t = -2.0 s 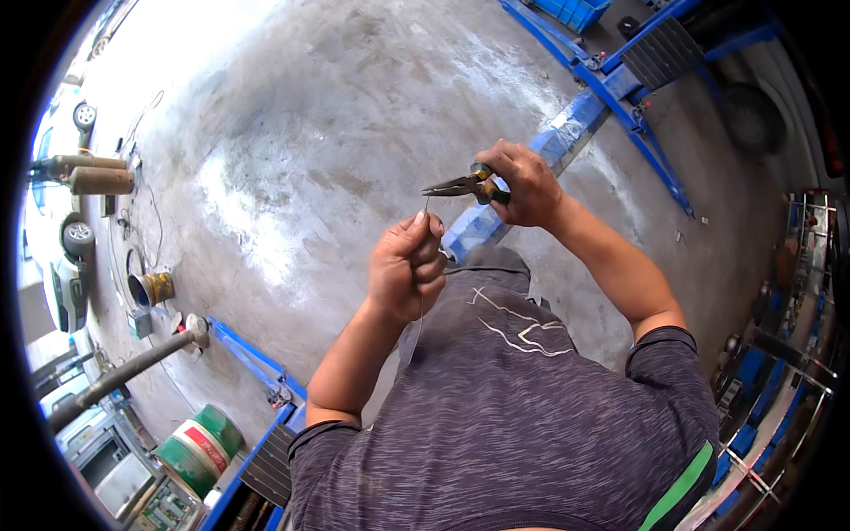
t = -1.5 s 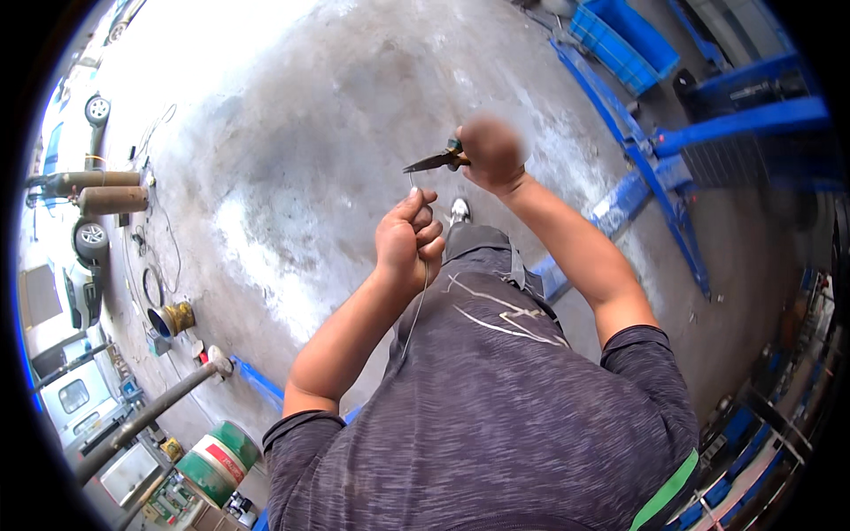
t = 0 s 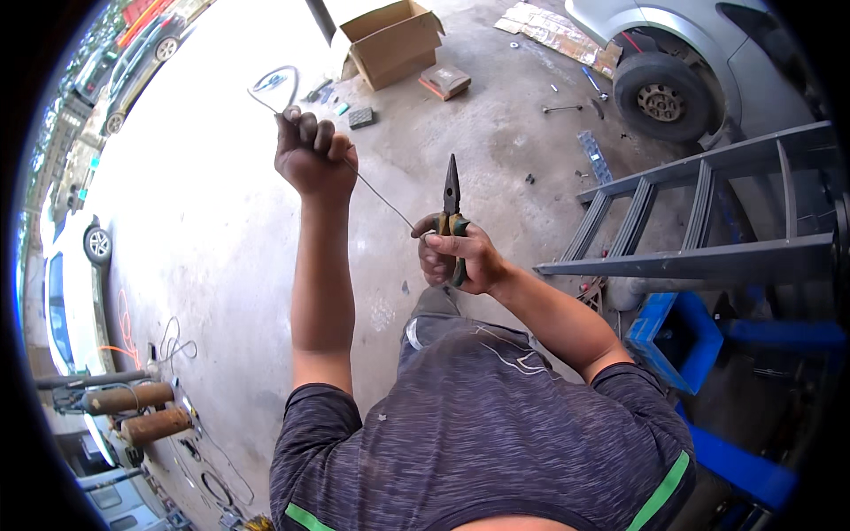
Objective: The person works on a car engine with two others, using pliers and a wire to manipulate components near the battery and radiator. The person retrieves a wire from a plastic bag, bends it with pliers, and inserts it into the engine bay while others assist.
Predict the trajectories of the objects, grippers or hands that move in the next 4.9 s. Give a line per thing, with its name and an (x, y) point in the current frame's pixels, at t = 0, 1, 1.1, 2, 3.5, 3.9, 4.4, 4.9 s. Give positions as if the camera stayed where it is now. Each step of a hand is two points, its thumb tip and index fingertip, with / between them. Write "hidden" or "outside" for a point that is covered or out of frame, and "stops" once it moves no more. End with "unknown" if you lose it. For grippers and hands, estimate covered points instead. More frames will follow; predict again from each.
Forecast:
needle-nose pliers with green and yellow handles: (452, 216) (513, 78) (511, 64) (514, 19) (547, 10) (571, 70) (555, 68) outside
thin metal wire: (369, 186) (484, 27) (484, 16) (500, 7) (529, 16) (520, 6) outside outside
left hand: (282, 118)/(298, 125) (452, 16)/(460, 23) (456, 5)/(463, 12) outside/(497, 3) (526, 13)/(528, 14) (522, 8)/(523, 12) outside outside
right hand: (434, 245)/(420, 236) (507, 83)/(502, 85) (505, 67)/(498, 68) (506, 19)/(503, 21) (544, 8)/(540, 10) (565, 67)/(561, 68) (548, 65)/(548, 66) outside

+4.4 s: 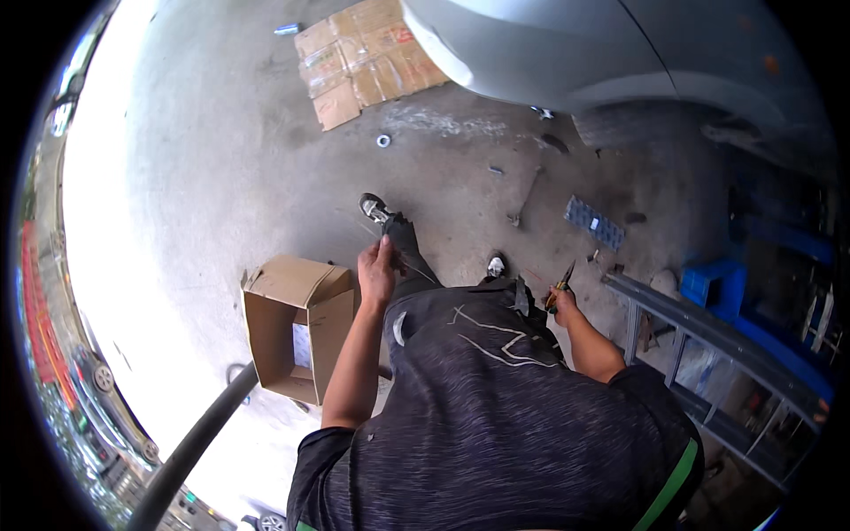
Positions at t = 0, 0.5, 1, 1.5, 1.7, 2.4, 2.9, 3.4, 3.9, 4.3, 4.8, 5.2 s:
needle-nose pliers with green and yellow handles: (560, 287) (226, 69) (132, 35) hidden hidden hidden hidden hidden hidden hidden hidden hidden
thin metal wire: (385, 246) (190, 119) (132, 67) (122, 14) hidden hidden hidden hidden hidden hidden hidden hidden
left hand: (384, 236)/(397, 254) (187, 131)/(182, 144) (129, 72)/(128, 80) (123, 19)/(120, 27) unknown
right hand: (548, 286)/(549, 287) (220, 86)/(222, 91) (127, 46)/(129, 50) unknown

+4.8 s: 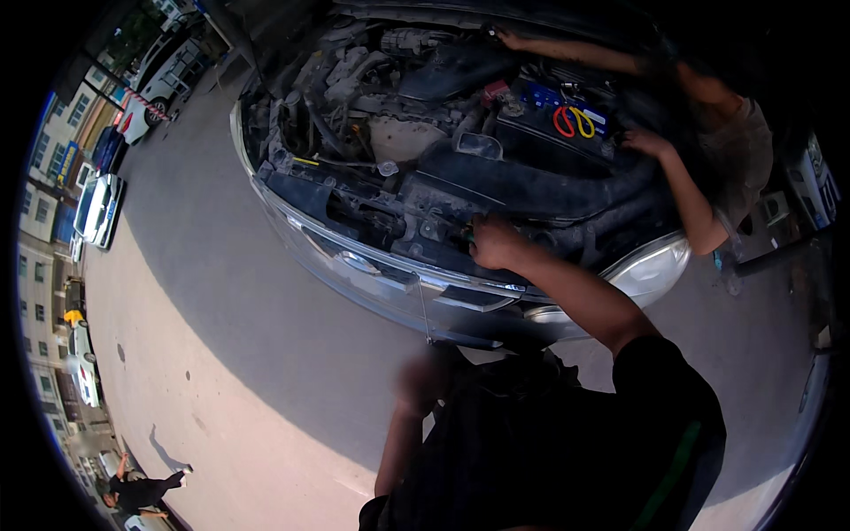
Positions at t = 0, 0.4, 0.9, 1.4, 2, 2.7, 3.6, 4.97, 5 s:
needle-nose pliers with green and yellow handles: (471, 232) (463, 215) (461, 224) (456, 207) (457, 191) hidden (452, 207) (483, 211) (481, 213)
thin metal wire: (425, 319) (403, 230) (418, 204) (431, 187) (465, 155) (443, 180) (423, 174) (397, 225) (398, 225)
left hand: (422, 369)/(427, 376) (387, 271)/(380, 284) (415, 228)/(411, 244) (422, 212)/(422, 230) (445, 184)/(447, 207) (439, 183)/(443, 208) (418, 173)/(430, 198) (412, 204)/(410, 226) (411, 204)/(409, 226)
right hand: (474, 247)/(480, 223) (461, 233)/(468, 208) (460, 242)/(463, 211) (457, 224)/(459, 207) (490, 117)/(484, 116) (456, 171)/(459, 159) (464, 237)/(471, 221) (491, 262)/(478, 229) (485, 264)/(479, 231)

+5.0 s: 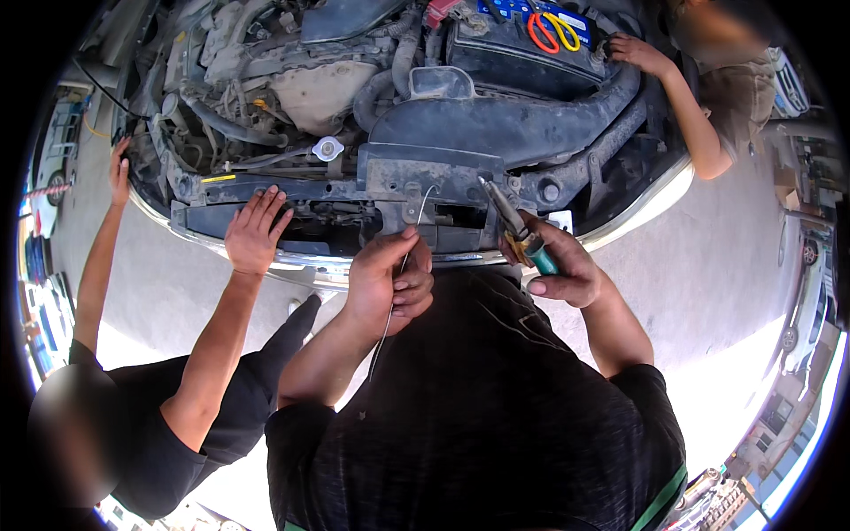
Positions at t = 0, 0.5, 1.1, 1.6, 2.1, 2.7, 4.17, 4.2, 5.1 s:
needle-nose pliers with green and yellow handles: (519, 231) (492, 211) (494, 210) (493, 214) (486, 200) (496, 198) (534, 172) (531, 175) (499, 292)
thin metal wire: (401, 269) (396, 275) (399, 278) (398, 267) (397, 268) (405, 262) (427, 223) (424, 226) (429, 279)
left hand: (404, 228)/(418, 267) (399, 235)/(407, 274) (401, 235)/(406, 278) (396, 232)/(396, 283) (399, 230)/(398, 269) (402, 232)/(401, 281) (411, 244)/(424, 275) (412, 248)/(423, 270) (423, 281)/(426, 272)
right hand: (532, 286)/(512, 243) (511, 238)/(518, 222) (507, 232)/(518, 220) (509, 244)/(520, 230) (503, 222)/(511, 215) (514, 227)/(527, 217) (550, 216)/(562, 201) (550, 217)/(562, 202) (521, 319)/(538, 304)

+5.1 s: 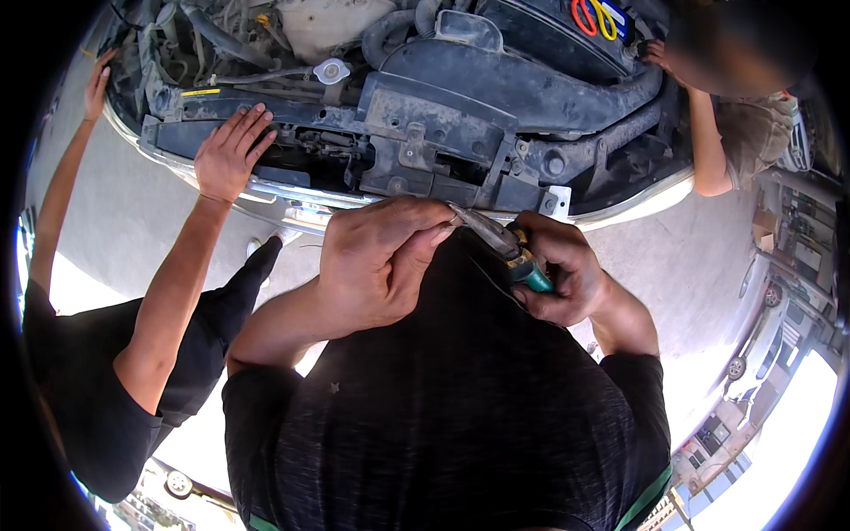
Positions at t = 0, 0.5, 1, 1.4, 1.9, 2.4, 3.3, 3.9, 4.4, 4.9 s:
needle-nose pliers with green and yellow handles: (514, 252) (503, 238) (509, 242) (508, 242) (499, 228) (501, 223) (489, 272) (481, 269) (466, 276) (464, 275)
thin metal wire: (450, 222) (439, 224) (446, 219) (446, 220) (436, 196) (442, 201) (346, 217) (348, 207) (356, 210) (359, 218)
left hand: (441, 223)/(449, 213) (426, 230)/(434, 215) (426, 233)/(433, 217) (427, 231)/(434, 216) (424, 215)/(427, 196) (429, 215)/(434, 197) (433, 280)/(435, 262) (428, 283)/(438, 261) (423, 284)/(443, 264) (423, 273)/(440, 262)
right hand: (525, 286)/(547, 273) (509, 271)/(517, 256) (512, 276)/(520, 262) (515, 272)/(522, 261) (509, 255)/(527, 249) (512, 251)/(503, 190) (508, 282)/(492, 207) (496, 290)/(513, 268) (501, 306)/(505, 279) (497, 301)/(506, 279)

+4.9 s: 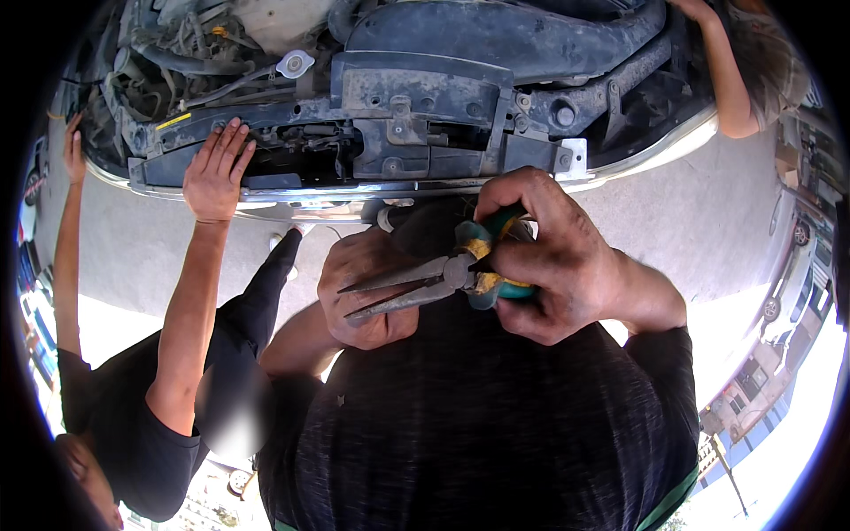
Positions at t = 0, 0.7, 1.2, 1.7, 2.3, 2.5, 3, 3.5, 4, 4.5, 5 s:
needle-nose pliers with green and yellow handles: (467, 271) (471, 261) (468, 264) (487, 234) (485, 235) (487, 234) (487, 222) (487, 230) (487, 234) (489, 211) (482, 201)
thin metal wire: (335, 232) (325, 237) (318, 241) (410, 253) (398, 258) (407, 256) (409, 232) (409, 232) (408, 232) (408, 232) (400, 199)
left hand: (419, 278)/(435, 265) (425, 274)/(420, 262) (426, 271)/(422, 261) (408, 258)/(396, 252) (400, 258)/(384, 260) (409, 258)/(391, 257) (449, 248)/(406, 221) (452, 259)/(414, 232) (440, 261)/(413, 240) (409, 228)/(418, 206) (397, 206)/(398, 186)
right hand: (509, 296)/(515, 271) (497, 283)/(526, 260) (490, 277)/(518, 255) (520, 254)/(529, 235) (507, 244)/(508, 213) (501, 240)/(481, 190) (493, 232)/(483, 183) (492, 233)/(488, 190) (493, 232)/(486, 186) (488, 227)/(480, 173) (488, 215)/(481, 172)

